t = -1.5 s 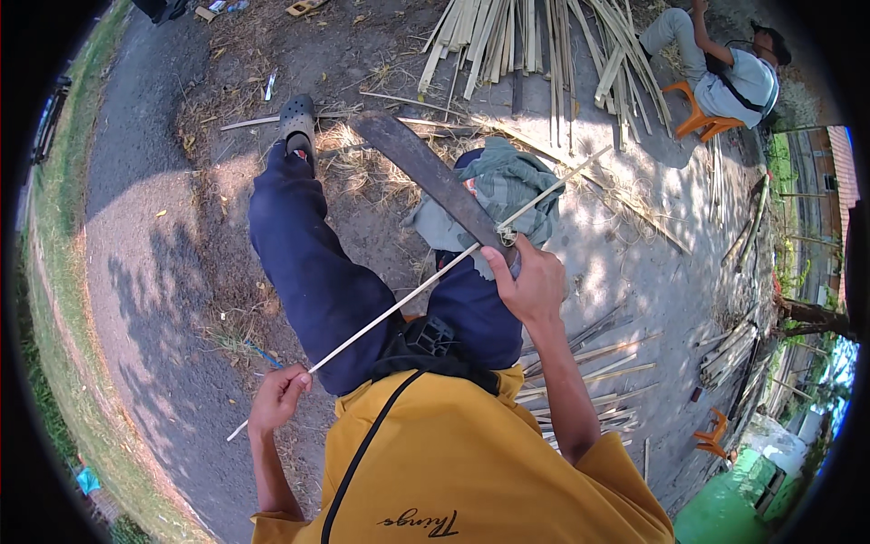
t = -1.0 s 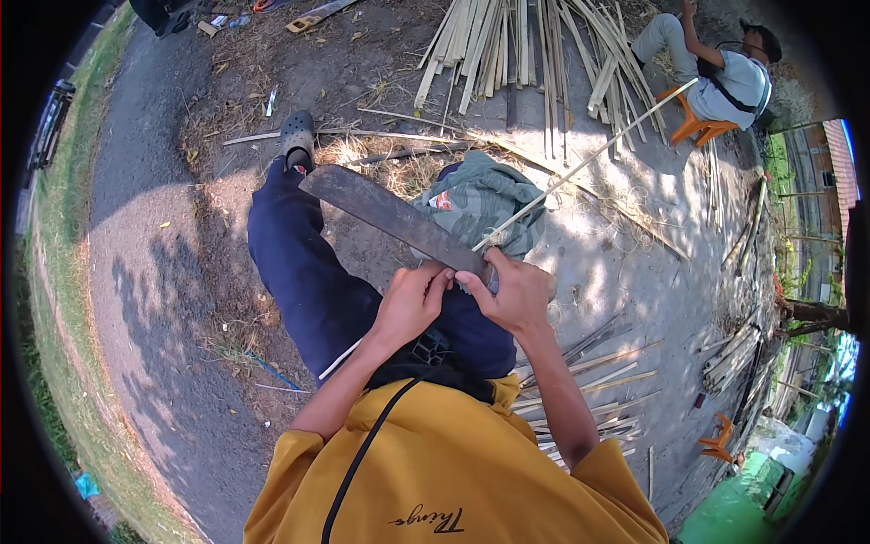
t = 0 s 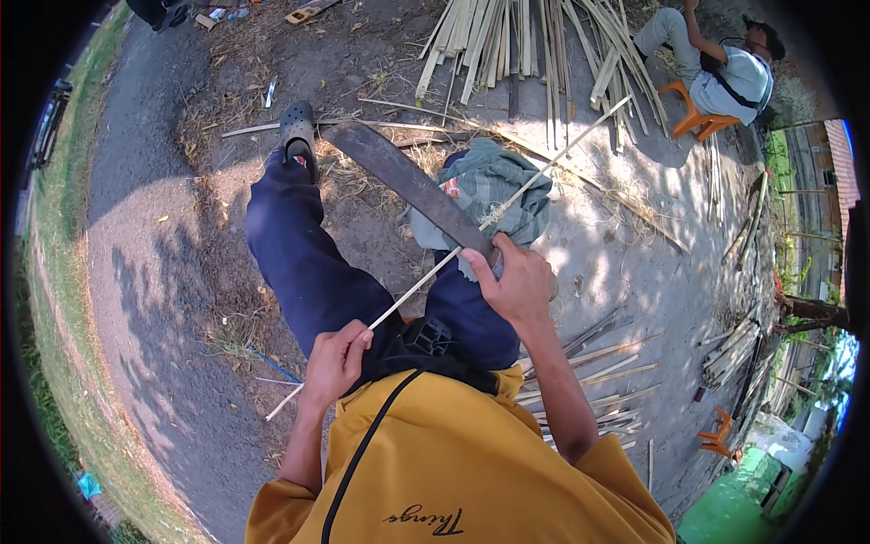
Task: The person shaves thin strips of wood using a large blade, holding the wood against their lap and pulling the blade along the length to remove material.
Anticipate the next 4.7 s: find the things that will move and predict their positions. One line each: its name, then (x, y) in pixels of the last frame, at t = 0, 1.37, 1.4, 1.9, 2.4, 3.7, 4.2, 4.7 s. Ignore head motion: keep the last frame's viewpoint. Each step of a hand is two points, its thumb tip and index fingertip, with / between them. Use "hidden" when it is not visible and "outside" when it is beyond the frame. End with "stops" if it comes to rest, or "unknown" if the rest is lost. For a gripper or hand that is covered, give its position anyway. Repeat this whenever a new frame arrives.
large machete with wooden handle: (438, 204) (631, 217) (622, 223) (529, 273) stops
thin bamboo strip: (455, 253) (369, 182) (370, 174) (410, 175) (398, 182) (411, 187) (408, 73) (414, 66)
left hand: (366, 327)/(362, 343) (271, 279)/(268, 283) (265, 260)/(262, 261) (304, 209)/(302, 205) (289, 211)/(286, 209) (205, 243)/(197, 242) (207, 234)/(211, 229) (213, 229)/(222, 224)
right hand: (467, 246)/(495, 240) (612, 254)/(582, 263) (608, 249)/(583, 260) (515, 282)/(526, 295) (594, 231)/(627, 222) (636, 226)/(637, 229) (675, 212)/(647, 187) (637, 198)/(634, 183)

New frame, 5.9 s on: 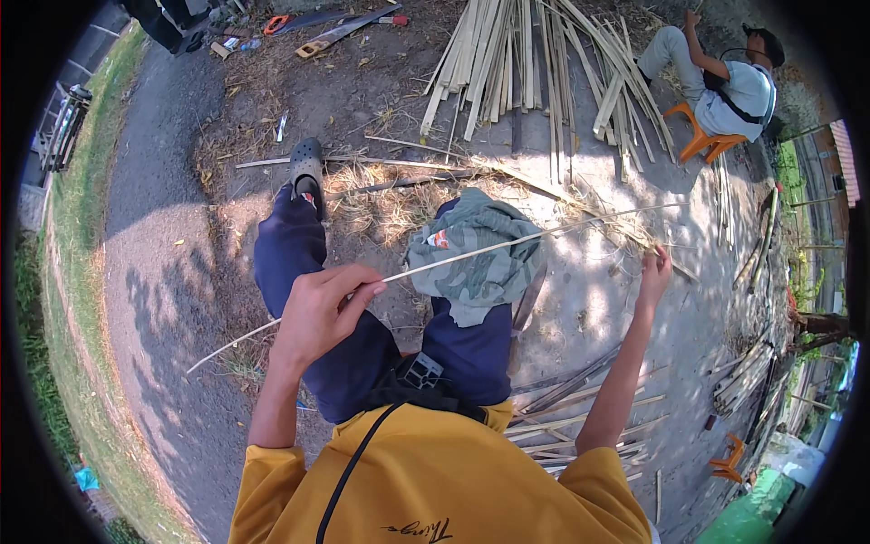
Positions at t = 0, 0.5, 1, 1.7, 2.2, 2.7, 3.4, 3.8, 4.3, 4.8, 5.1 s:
large machete with wooden handle: (525, 310) (525, 311) (521, 313) (462, 235) (415, 245) (415, 244) (418, 240) (423, 232) (421, 238) stops
thin bamboo strip: (424, 268) (479, 256) (475, 255) (477, 259) (473, 254) (446, 281) (470, 257) (441, 294) (459, 271) (442, 291) (433, 307)
left hand: (375, 282)/(375, 275) (447, 281)/(450, 283) (448, 281)/(451, 285) (460, 275)/(463, 279) (447, 278)/(454, 275) (417, 310)/(417, 311) (446, 280)/(447, 279) (389, 346)/(392, 345) (436, 293)/(437, 294) (415, 317)/(417, 316) (384, 349)/(386, 351)
right hand: (650, 248)/(654, 243) (507, 326)/(523, 331) (518, 313)/(522, 325) (516, 299)/(534, 291) (475, 290)/(503, 276) (472, 292)/(500, 280) (471, 290)/(497, 277) stops

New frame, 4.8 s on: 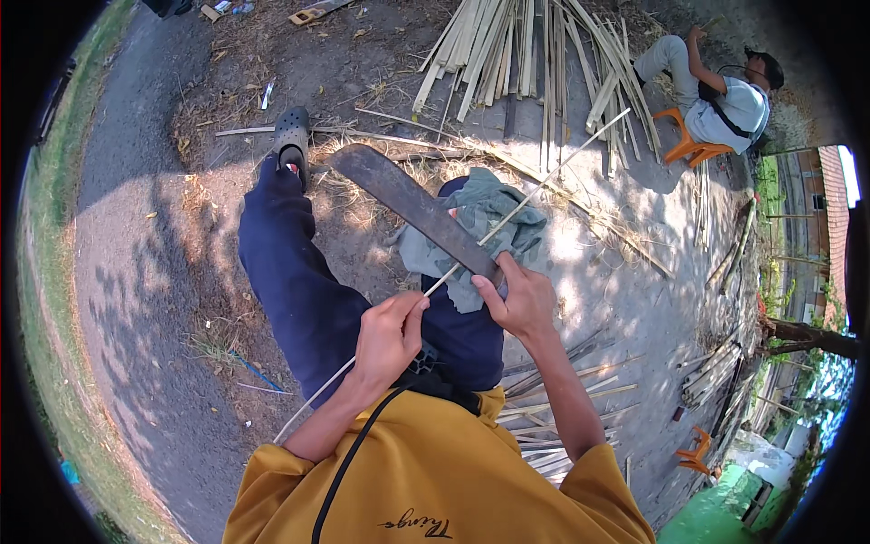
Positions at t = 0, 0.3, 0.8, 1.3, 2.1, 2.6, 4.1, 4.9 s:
large machete with wooden handle: (431, 218) (429, 216) (429, 213) (441, 202) (573, 203) (424, 211) (427, 211) (461, 205)
thin bamboo strip: (449, 273) (436, 289) (430, 298) (418, 304) (449, 220) (486, 229) (487, 240) (433, 284)
left hand: (419, 299)/(421, 298) (384, 333)/(385, 335) (371, 347)/(373, 348) (349, 363)/(350, 359) (375, 286)/(380, 293) (458, 253)/(458, 252) (464, 257)/(467, 257) (368, 341)/(371, 344)
right hand: (472, 274)/(496, 264) (476, 270)/(501, 259) (478, 271)/(503, 259) (480, 266)/(504, 257) (553, 279)/(550, 278) (471, 268)/(504, 258) (475, 268)/(503, 259) (486, 276)/(507, 263)

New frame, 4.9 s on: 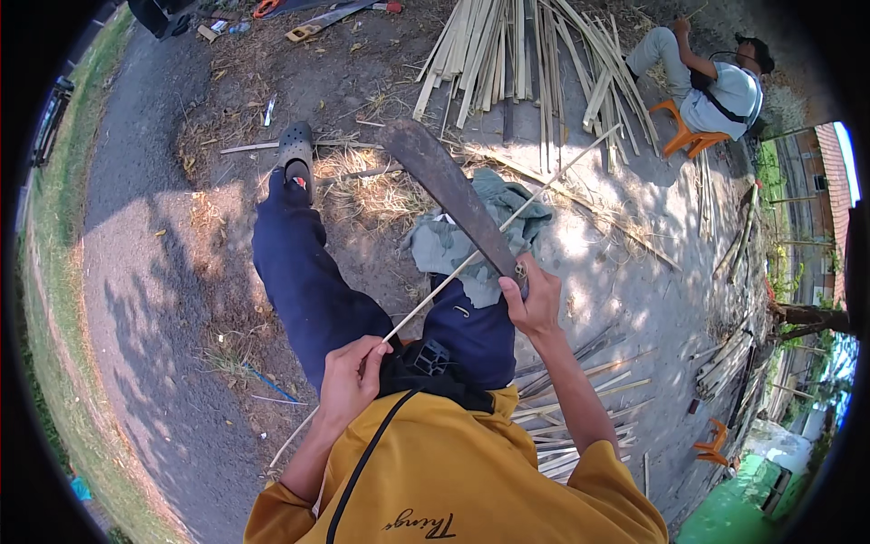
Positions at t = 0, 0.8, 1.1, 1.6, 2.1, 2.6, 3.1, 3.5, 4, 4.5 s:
large machete with wooden handle: (465, 208) (450, 212) (456, 198) (550, 202) (483, 188) (408, 235) (413, 243) stops
thin bamboo strip: (442, 286) (464, 262) (420, 310) (378, 291) (163, 142) (275, 101) (346, 212) (396, 147) (397, 46) (406, 29)
left hand: (380, 343)/(383, 346) (418, 306)/(422, 311) (356, 374)/(359, 378) (254, 369)/(253, 368) (154, 322)/(159, 320) (180, 306)/(186, 304) (250, 273)/(252, 265) (200, 209)/(195, 192) (197, 170)/(197, 196) (215, 169)/(222, 195)
right hand: (492, 274)/(513, 261) (487, 263)/(510, 252) (489, 261)/(511, 247) (545, 274)/(552, 275) (512, 257)/(540, 240) (447, 258)/(463, 219) (501, 239)/(521, 205) (612, 174)/(614, 172) (609, 147)/(605, 146) (607, 139)/(598, 130)

